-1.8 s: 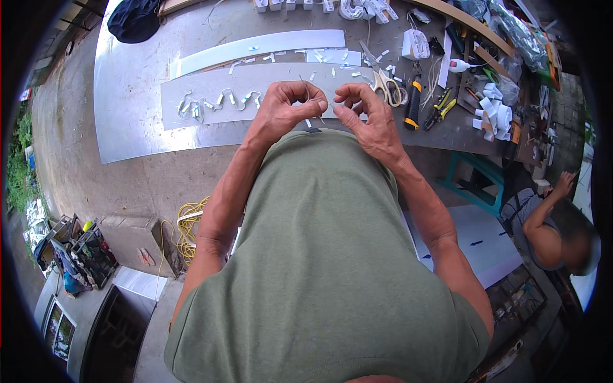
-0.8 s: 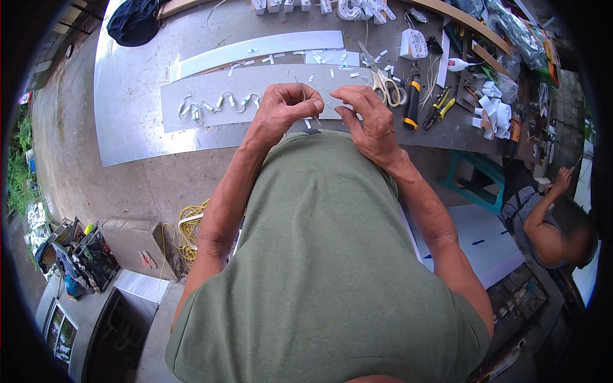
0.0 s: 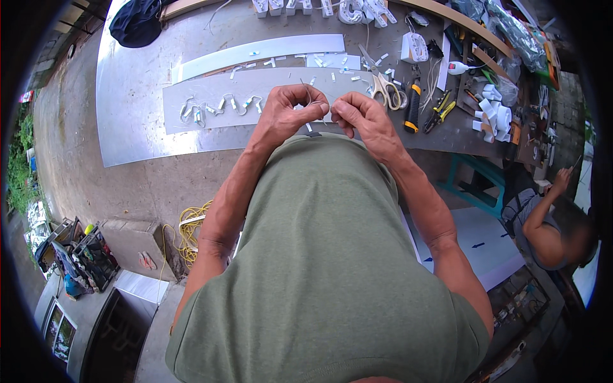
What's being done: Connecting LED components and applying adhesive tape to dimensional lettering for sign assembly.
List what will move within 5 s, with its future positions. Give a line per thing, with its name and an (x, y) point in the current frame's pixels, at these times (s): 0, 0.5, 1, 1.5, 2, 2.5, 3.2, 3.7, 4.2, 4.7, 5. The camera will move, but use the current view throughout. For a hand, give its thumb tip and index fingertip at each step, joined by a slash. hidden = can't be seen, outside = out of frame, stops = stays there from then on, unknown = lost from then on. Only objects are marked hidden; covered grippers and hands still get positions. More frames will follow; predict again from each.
right hand: (334, 109)/(333, 110) (333, 113)/(336, 106) (333, 112)/(334, 100) (331, 116)/(334, 109) (337, 113)/(337, 106) (334, 111)/(339, 99) (336, 112)/(337, 102) (340, 109)/(340, 102) (342, 103)/(336, 97) (339, 108)/(332, 103) (337, 111)/(332, 105)

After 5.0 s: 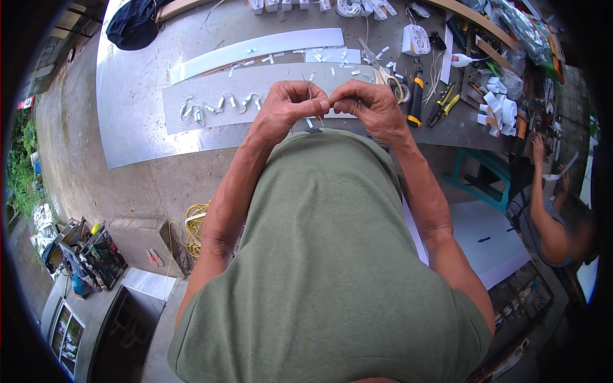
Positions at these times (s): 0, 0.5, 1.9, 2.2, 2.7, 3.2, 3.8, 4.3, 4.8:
left hand: (326, 106)/(326, 105) (327, 106)/(329, 106) (326, 98)/(329, 96) (325, 91)/(329, 83) (319, 88)/(318, 81) (316, 92)/(314, 91) (310, 98)/(309, 95) (311, 105)/(310, 101) (300, 88)/(297, 86)
right hand: (336, 107)/(331, 101) (336, 107)/(333, 100) (337, 100)/(332, 89) (333, 93)/(334, 75) (332, 95)/(333, 79) (330, 93)/(332, 85) (325, 102)/(325, 97) (325, 111)/(323, 106) (362, 82)/(362, 73)

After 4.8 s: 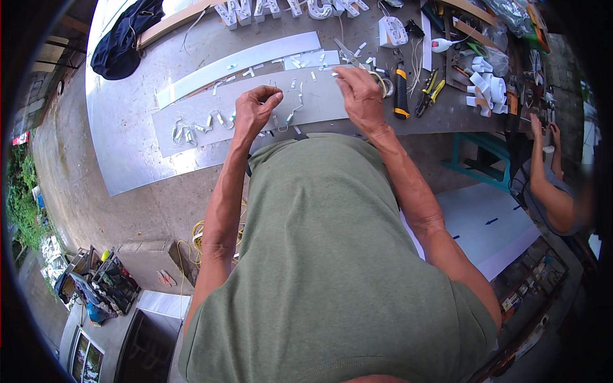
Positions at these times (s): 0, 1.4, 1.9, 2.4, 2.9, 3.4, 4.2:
roll of black electrical tape: (386, 88) (383, 89) (399, 90) (330, 75) (324, 95) (302, 111) (298, 134)
left hand: (283, 96)/(280, 95) (375, 57)/(371, 62) (376, 69)/(371, 63) (327, 76)/(338, 56) (321, 97)/(330, 77) (319, 117)/(309, 123) (319, 135)/(307, 124)
right hand: (343, 82)/(342, 73) (391, 83)/(402, 60) (404, 81)/(416, 61) (383, 72)/(363, 71) (345, 89)/(343, 90) (343, 104)/(344, 103) (340, 98)/(340, 102)

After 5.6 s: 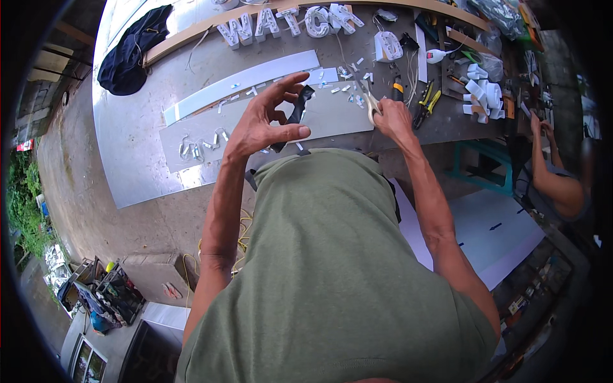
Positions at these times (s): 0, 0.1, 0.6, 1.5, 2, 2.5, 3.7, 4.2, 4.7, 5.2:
roll of black electrical tape: (279, 141) (275, 141) (287, 143) (291, 147) (291, 148) (291, 148) (291, 148) (319, 126) (339, 111) (339, 111)
cream-handled scissors: (368, 98) (366, 108) (361, 140) (353, 134) (352, 133) (351, 133) (353, 137) (374, 97) (367, 102) (367, 102)
small piece of black tape: hidden hidden hidden hidden hidden hidden (328, 98) (344, 68) (338, 89) (331, 91)
left hand: (309, 134)/(304, 77) (306, 136)/(300, 70) (317, 145)/(317, 67) (322, 151)/(321, 71) (321, 152)/(322, 73) (322, 150)/(323, 74) (322, 153)/(324, 77) (354, 116)/(349, 66) (330, 78)/(331, 76) (275, 82)/(271, 82)
right hand: (379, 113)/(381, 102) (379, 129)/(379, 119) (380, 177)/(372, 158) (372, 162)/(363, 148) (369, 159)/(363, 148) (368, 160)/(362, 149) (369, 157)/(364, 150) (383, 117)/(389, 111) (347, 104)/(351, 87) (337, 94)/(339, 92)

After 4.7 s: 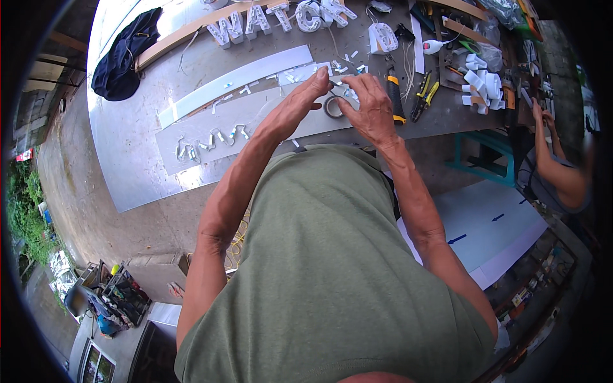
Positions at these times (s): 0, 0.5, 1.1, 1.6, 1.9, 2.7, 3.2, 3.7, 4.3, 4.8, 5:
wired string of white LED modules: (234, 132) (234, 132) (234, 132) (223, 138) (214, 139) (197, 135) (197, 130) (195, 133) (186, 137) (180, 146) (181, 148)
small piece of black tape: (331, 84) (325, 87) (332, 105) (290, 138) (279, 137) (274, 118) (272, 116) (272, 116) (265, 120) (263, 127) (265, 126)
left hand: (323, 74)/(325, 72) (268, 81)/(264, 80) (278, 105)/(282, 90) (278, 106)/(278, 102) (267, 109)/(266, 111) (263, 116)/(267, 117) (265, 119)/(268, 121) (266, 119)/(268, 121) (256, 118)/(259, 120) (255, 127)/(256, 128) (258, 125)/(257, 127)
right hand: (342, 99)/(345, 82) (332, 90)/(333, 88) (340, 105)/(337, 105) (296, 135)/(293, 136) (285, 136)/(284, 137) (278, 117)/(275, 116) (277, 117)/(275, 116) (277, 117)/(275, 115) (282, 112)/(280, 102) (270, 132)/(255, 114) (269, 128)/(262, 122)

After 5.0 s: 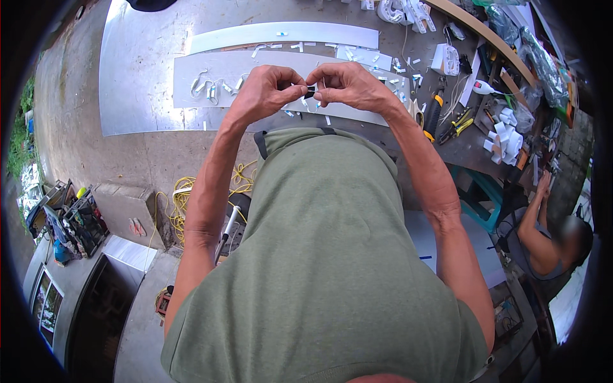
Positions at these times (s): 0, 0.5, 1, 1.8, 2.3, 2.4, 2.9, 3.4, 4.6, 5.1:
wired string of white LED modules: (240, 83) (241, 85) (243, 85) (243, 86) (244, 87) (244, 86) (244, 85) (255, 85) stops
small piece of black tape: (310, 92) (316, 87) (318, 89) (323, 95) (326, 99) (324, 99) (319, 96) (328, 102) (329, 86) (327, 89)
left hand: (304, 89)/(300, 89) (312, 92)/(310, 88) (308, 88)/(311, 84) (314, 93)/(317, 88) (318, 94)/(316, 94) (317, 94)/(316, 93) (320, 87)/(315, 91) (320, 91)/(321, 97) stops
right hand: (316, 96)/(309, 87) (323, 89)/(322, 85) (327, 77)/(322, 83) (323, 93)/(325, 93) (332, 87)/(328, 90) (336, 83)/(329, 91) (342, 91)/(336, 71) (334, 101)/(331, 92) (333, 104)/(340, 71) (333, 105)/(329, 87)

